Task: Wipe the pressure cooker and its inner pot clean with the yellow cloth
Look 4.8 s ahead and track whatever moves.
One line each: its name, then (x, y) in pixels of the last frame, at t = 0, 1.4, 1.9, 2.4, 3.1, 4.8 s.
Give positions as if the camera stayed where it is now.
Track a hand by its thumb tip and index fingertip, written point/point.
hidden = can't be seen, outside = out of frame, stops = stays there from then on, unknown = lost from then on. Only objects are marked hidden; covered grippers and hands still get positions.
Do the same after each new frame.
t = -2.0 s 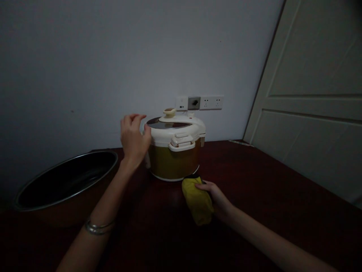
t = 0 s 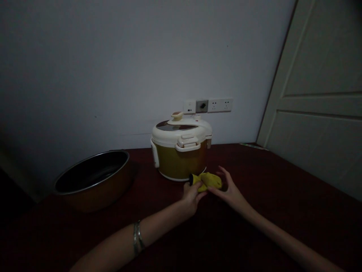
yellow cloth: (207, 181) (220, 170) (209, 168) (175, 200) (223, 209) (223, 209)
left hand: (202, 182)/(198, 180) (179, 178)/(175, 188) (141, 139)/(144, 138) (146, 139)/(147, 138) (149, 101)/(151, 100) unknown
right hand: (210, 188)/(215, 170) (218, 168)/(221, 169) (205, 174)/(203, 164) (176, 212)/(169, 191) (212, 174)/(209, 167) (211, 128)/(209, 133)

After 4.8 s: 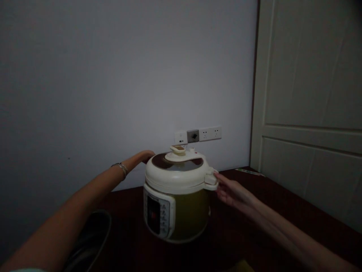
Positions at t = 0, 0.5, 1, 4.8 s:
gold and white pressure cooker: (178, 196) (179, 188) (175, 199) (175, 206)
right hand: (213, 174)/(212, 179) (206, 157)/(207, 160) (203, 163)/(205, 167) (235, 131)/(233, 131)

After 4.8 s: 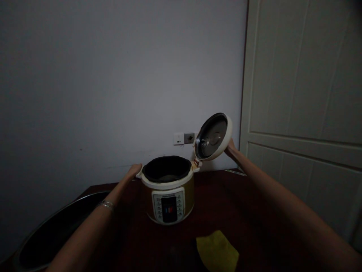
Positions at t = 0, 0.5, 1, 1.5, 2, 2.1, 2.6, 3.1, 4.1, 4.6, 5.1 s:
inner pot with dark lining: (62, 234) (62, 234) (62, 234) (62, 234) (57, 254) (58, 254) (53, 261) outside outside outside outside
left hand: (141, 165)/(142, 170) (141, 164)/(142, 169) (137, 163)/(137, 163) (72, 190)/(72, 189) (50, 221)/(36, 236) (52, 222)/(36, 240) (49, 226)/(28, 246) (35, 245)/outside (128, 263)/outside (129, 265)/outside outside
right hand: (221, 135)/(219, 134) (232, 155)/(231, 150) (228, 199)/(224, 199) (130, 225)/(132, 212) (112, 212)/(114, 211) (110, 213)/(112, 212) (109, 215)/(108, 212) (129, 230)/(130, 228) (205, 245)/(198, 232) (208, 249)/(200, 233) (210, 255)/(203, 236)

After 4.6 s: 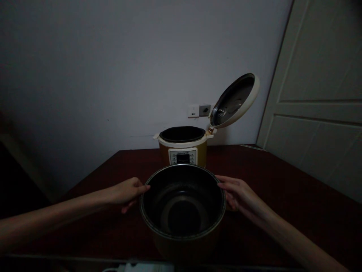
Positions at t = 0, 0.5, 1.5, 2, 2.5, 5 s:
yellow cloth: (231, 206) hidden hidden (194, 178) hidden hidden
left hand: (154, 186)/(136, 202) (156, 190)/(138, 206) (162, 168)/(158, 177) (165, 170)/(165, 176) stops
right hand: (216, 184)/(210, 178) (218, 188)/(213, 181) (228, 199)/(220, 194) (203, 184)/(191, 178) (177, 227)/(169, 237) unknown

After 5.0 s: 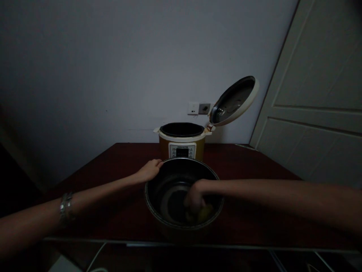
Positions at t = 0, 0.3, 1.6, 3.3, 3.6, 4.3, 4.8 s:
yellow cloth: hidden (162, 201) hidden (164, 202) (170, 204) (191, 210) (176, 170)

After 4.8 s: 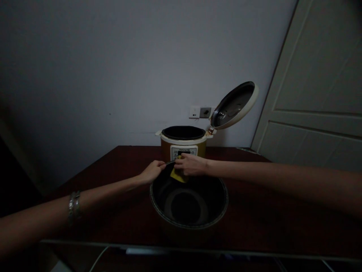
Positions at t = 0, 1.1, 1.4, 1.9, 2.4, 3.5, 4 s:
yellow cloth: (178, 172) (166, 184) (161, 189) (213, 197) hidden (189, 209) (190, 200)
left hand: (168, 167)/(167, 171) (166, 166)/(167, 170) (165, 167)/(165, 170) (167, 166)/(167, 171) (167, 167)/(167, 171) (166, 165)/(168, 166) (197, 204)/(201, 197)
right hand: (185, 173)/(187, 174) (208, 216)/(212, 218) (160, 196)/(154, 191) (221, 188)/(213, 198) unknown

